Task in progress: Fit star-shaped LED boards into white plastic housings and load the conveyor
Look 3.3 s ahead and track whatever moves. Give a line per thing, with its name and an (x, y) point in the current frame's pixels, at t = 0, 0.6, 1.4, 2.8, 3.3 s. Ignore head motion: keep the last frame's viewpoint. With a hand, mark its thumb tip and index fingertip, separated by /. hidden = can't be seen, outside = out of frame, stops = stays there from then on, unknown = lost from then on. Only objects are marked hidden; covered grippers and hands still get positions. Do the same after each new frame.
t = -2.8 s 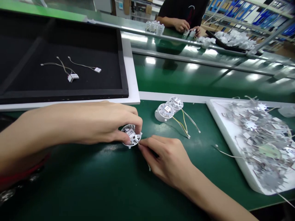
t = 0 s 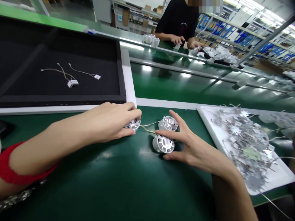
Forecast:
white round housing with LED board: (133, 124) (134, 126) (137, 128) (142, 136) (142, 133)
white round housing with LED board: (164, 144) (168, 151) (156, 157) (154, 153) (152, 153)
white round housing with LED board: (168, 125) (168, 127) (158, 129) hidden hidden
left hand: (130, 129)/(133, 122) (140, 128)/(139, 132) (150, 123)/(152, 117) (122, 125)/(136, 106) (124, 128)/(135, 115)
right hand: (163, 156)/(153, 132) (170, 163)/(157, 138) (157, 173)/(142, 143) (155, 173)/(131, 129) (156, 167)/(131, 135)

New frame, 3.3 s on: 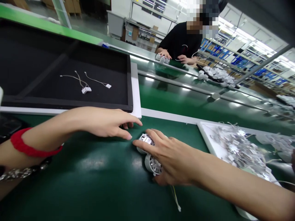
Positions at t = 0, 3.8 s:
white round housing with LED board: (145, 142) (155, 69)
white round housing with LED board: (154, 164) (161, 69)
left hand: (130, 136)/(139, 125) (155, 154)/(159, 148)
right hand: (156, 179)/(134, 143) (147, 85)/(152, 81)

